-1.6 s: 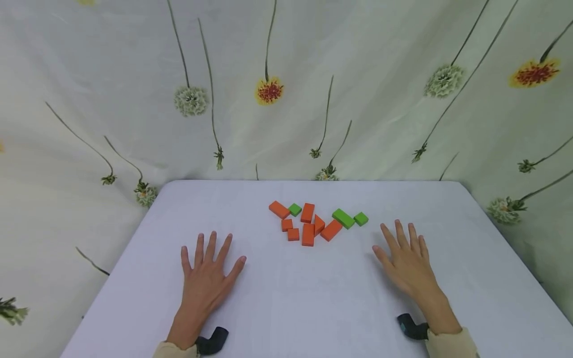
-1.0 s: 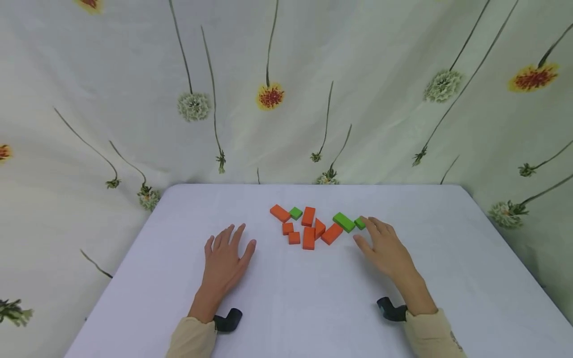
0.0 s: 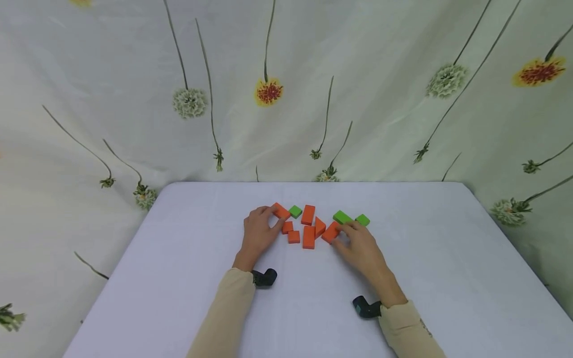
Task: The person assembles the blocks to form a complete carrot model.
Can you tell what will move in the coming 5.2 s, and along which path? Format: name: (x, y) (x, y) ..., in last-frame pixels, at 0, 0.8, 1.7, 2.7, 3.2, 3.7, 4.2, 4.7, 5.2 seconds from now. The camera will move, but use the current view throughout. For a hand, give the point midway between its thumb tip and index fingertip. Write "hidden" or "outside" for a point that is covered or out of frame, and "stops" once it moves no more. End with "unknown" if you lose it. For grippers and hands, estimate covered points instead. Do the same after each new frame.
orange rectangular block: (281, 211) (280, 210) (279, 213) (288, 253) (290, 270) stops
orange rectangular block: (331, 233) (331, 232) (334, 232) (323, 246) (308, 266) (304, 270) stops
left hand: (270, 214) (270, 209) (268, 212) (278, 253) (281, 269) stops
right hand: (323, 235) (321, 236) (324, 229) (313, 246) (298, 264) (293, 269) (290, 272) (290, 271) (292, 250)

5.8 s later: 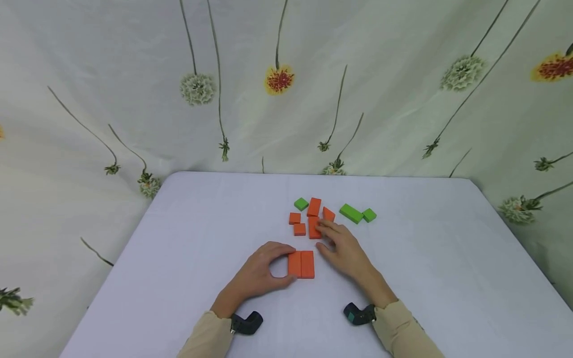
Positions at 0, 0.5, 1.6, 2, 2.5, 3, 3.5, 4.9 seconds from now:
orange rectangular block: (314, 228) (317, 233) (325, 252) (321, 264) (318, 260) stops
right hand: (305, 236) (306, 241) (310, 253) (306, 264) (302, 262) (301, 261) (301, 260) (299, 233)

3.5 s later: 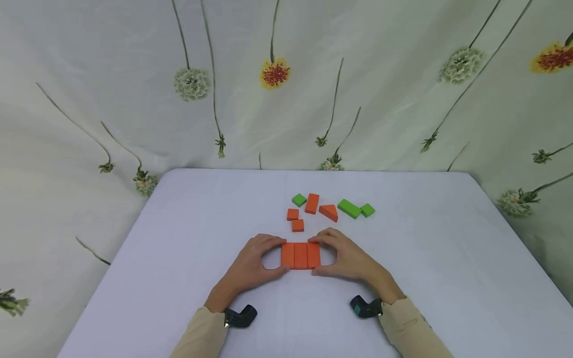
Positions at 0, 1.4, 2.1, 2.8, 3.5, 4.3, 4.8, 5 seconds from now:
small orange square block: (297, 226) (297, 226) (299, 225) (306, 226) (302, 246) (295, 271) stops
right hand: (299, 256) (297, 230) (292, 226) (298, 225) (292, 246) (285, 269) (286, 275) (286, 276)

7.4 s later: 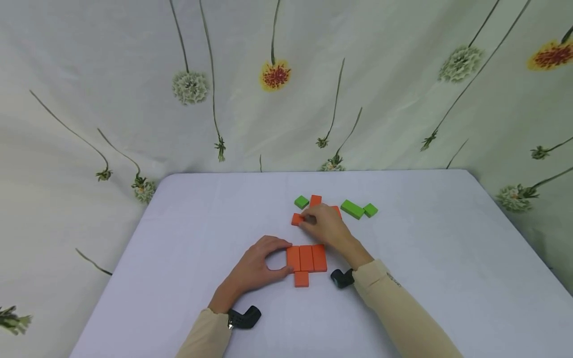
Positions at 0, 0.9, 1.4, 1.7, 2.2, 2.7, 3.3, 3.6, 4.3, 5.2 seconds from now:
small orange square block: (297, 220) (306, 231) (312, 246) (313, 255) (315, 272) (316, 279) stops
right hand: (289, 221) (299, 233) (305, 247) (306, 256) (308, 273) (307, 280) (306, 280) (306, 280) (304, 252) (302, 221)

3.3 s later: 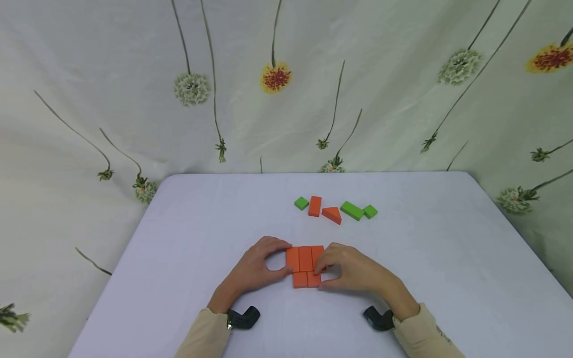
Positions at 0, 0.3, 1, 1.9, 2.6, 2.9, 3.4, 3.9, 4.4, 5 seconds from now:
orange rectangular block: (314, 206) (314, 206) (314, 206) (314, 209) (312, 216) (314, 218) (314, 231) (313, 254) (311, 279) (309, 295)
right hand: (306, 281) (306, 281) (304, 252) (302, 221) (307, 224) (308, 225) (312, 235) (312, 256) (310, 281) (307, 298)

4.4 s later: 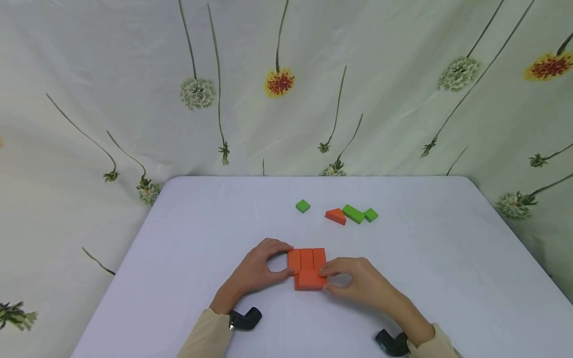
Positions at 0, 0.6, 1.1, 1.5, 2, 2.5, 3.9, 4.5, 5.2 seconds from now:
orange rectangular block: (312, 280) (310, 297) stops
orange triangular block: (336, 215) (336, 215) (336, 215) (336, 215) (336, 215) (336, 215) (333, 223) (332, 238) (334, 248)
right hand: (312, 282) (309, 299) (309, 301) (308, 291) (314, 263) (319, 236) (316, 223) (321, 237) (324, 249)

